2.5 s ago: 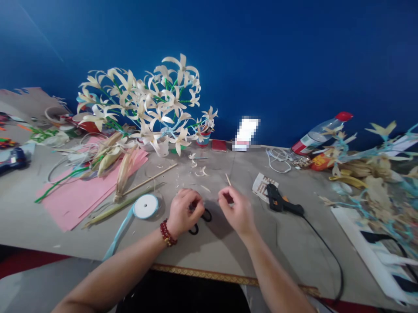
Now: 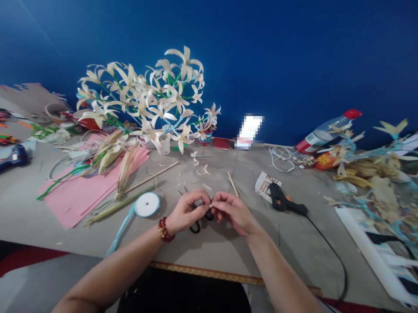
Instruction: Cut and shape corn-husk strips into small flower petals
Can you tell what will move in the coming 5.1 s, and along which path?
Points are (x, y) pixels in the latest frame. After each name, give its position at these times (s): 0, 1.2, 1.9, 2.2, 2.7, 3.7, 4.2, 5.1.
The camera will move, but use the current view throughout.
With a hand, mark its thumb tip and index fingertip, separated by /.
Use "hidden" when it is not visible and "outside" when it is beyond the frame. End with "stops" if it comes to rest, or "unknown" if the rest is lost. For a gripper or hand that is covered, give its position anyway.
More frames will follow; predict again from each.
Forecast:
small pale corn-husk petal: (210, 206) (215, 205) (211, 204) (212, 205) (211, 208) (218, 209) (213, 208) (214, 214)
left hand: (211, 205)/(208, 210) (200, 200)/(202, 204) (209, 207)/(211, 205) (210, 208)/(209, 209) (211, 208)/(209, 212) (206, 208)/(204, 211) (209, 207)/(207, 209) (211, 215)/(208, 216)
right hand: (212, 202)/(215, 207) (219, 200)/(222, 205) (216, 199)/(219, 204) (215, 200)/(217, 206) (214, 206)/(216, 207) (223, 204)/(225, 209) (214, 207)/(214, 210) (215, 215)/(218, 217)

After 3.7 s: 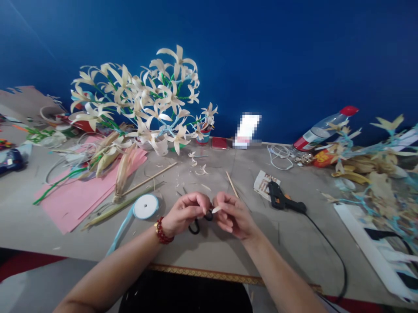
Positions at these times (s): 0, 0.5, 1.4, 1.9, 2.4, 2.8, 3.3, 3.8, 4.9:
small pale corn-husk petal: (216, 210) (211, 209) (212, 215) (211, 211) (210, 206) (208, 203) (207, 204) hidden (207, 203)
left hand: (204, 209)/(202, 212) (207, 208)/(206, 210) (209, 215)/(206, 217) (206, 212)/(203, 213) (205, 206)/(203, 209) (205, 202)/(207, 204) (203, 205)/(205, 208) (200, 201)/(203, 202) (203, 203)/(203, 209)
right hand: (221, 205)/(223, 210) (213, 208)/(212, 211) (214, 216)/(217, 218) (222, 210)/(222, 211) (216, 210)/(214, 201) (214, 206)/(210, 206) (211, 204)/(209, 206) (216, 200)/(215, 203) (210, 203)/(209, 205)

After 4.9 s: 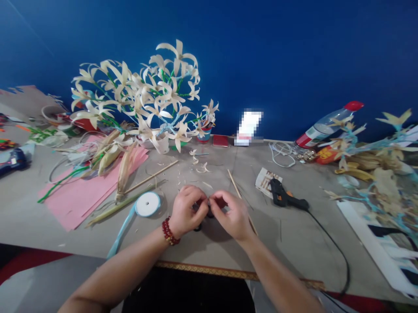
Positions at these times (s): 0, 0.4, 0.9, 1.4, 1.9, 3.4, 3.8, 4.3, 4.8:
small pale corn-husk petal: (208, 201) hidden hidden hidden (215, 184) (207, 166) (201, 166) (205, 168) hidden
left hand: (205, 200)/(204, 207) (203, 199)/(201, 207) (204, 201)/(203, 208) (203, 200)/(203, 206) (207, 209)/(207, 215) (209, 212)/(209, 218) (207, 209)/(207, 215) (207, 207)/(207, 213) (209, 212)/(210, 217)
right hand: (212, 201)/(211, 203) (222, 197)/(220, 198) (219, 197)/(217, 198) (214, 200)/(214, 202) (222, 181)/(220, 185) (216, 164)/(205, 165) (209, 162)/(197, 163) (211, 162)/(200, 164) (211, 172)/(207, 173)

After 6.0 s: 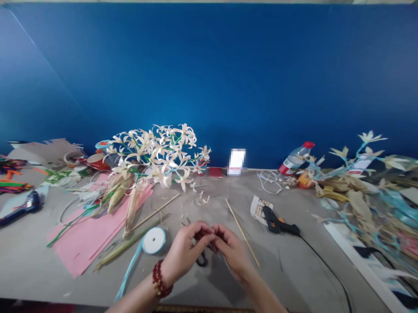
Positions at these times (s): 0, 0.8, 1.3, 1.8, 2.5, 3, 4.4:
black-handled scissors: (199, 244) (199, 244) (199, 240) (208, 238) (227, 234) (229, 235) (232, 241)
left hand: (211, 234)/(214, 235) (125, 256)/(117, 272) (127, 273)/(123, 285) (169, 259)/(175, 256) (194, 236)/(197, 216) (187, 250)/(190, 241) (216, 268)/(224, 249)
right hand: (211, 234)/(213, 238) (219, 240)/(217, 246) (203, 255)/(205, 246) (211, 245)/(213, 245) (230, 241)/(227, 240) (234, 241)/(230, 240) (240, 248)/(238, 244)

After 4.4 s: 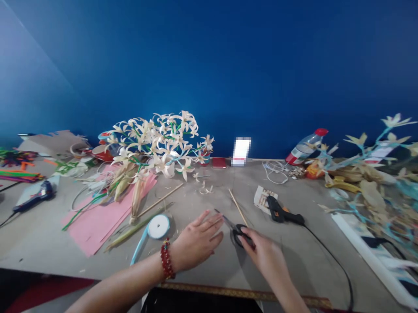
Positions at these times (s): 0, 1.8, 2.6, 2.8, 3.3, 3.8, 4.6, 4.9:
left hand: (217, 253)/(225, 236) (221, 276)/(225, 279) (185, 228)/(193, 227) (192, 233)/(199, 233) (195, 238)/(204, 238) (195, 240)/(204, 241) (193, 239)/(201, 240) (213, 230)/(214, 223)
right hand: (242, 235)/(240, 232) (212, 256)/(196, 240) (254, 198)/(252, 201) (249, 202)/(248, 206) (240, 202)/(241, 197) unknown

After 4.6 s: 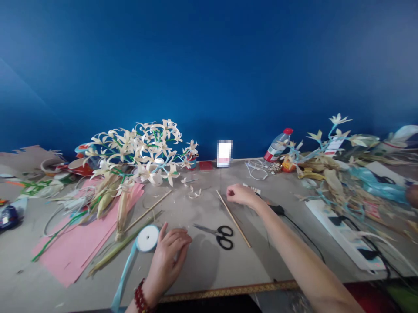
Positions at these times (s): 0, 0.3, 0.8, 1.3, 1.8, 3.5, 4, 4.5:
left hand: (184, 245)/(193, 244) (203, 232)/(204, 225) (209, 233)/(206, 232) (203, 236)/(204, 238) (217, 216)/(217, 210) (208, 233)/(210, 238) stops
right hand: (228, 199)/(229, 200) (215, 216)/(217, 217) (209, 229)/(211, 233) (231, 212)/(232, 212) (240, 209)/(239, 210) unknown

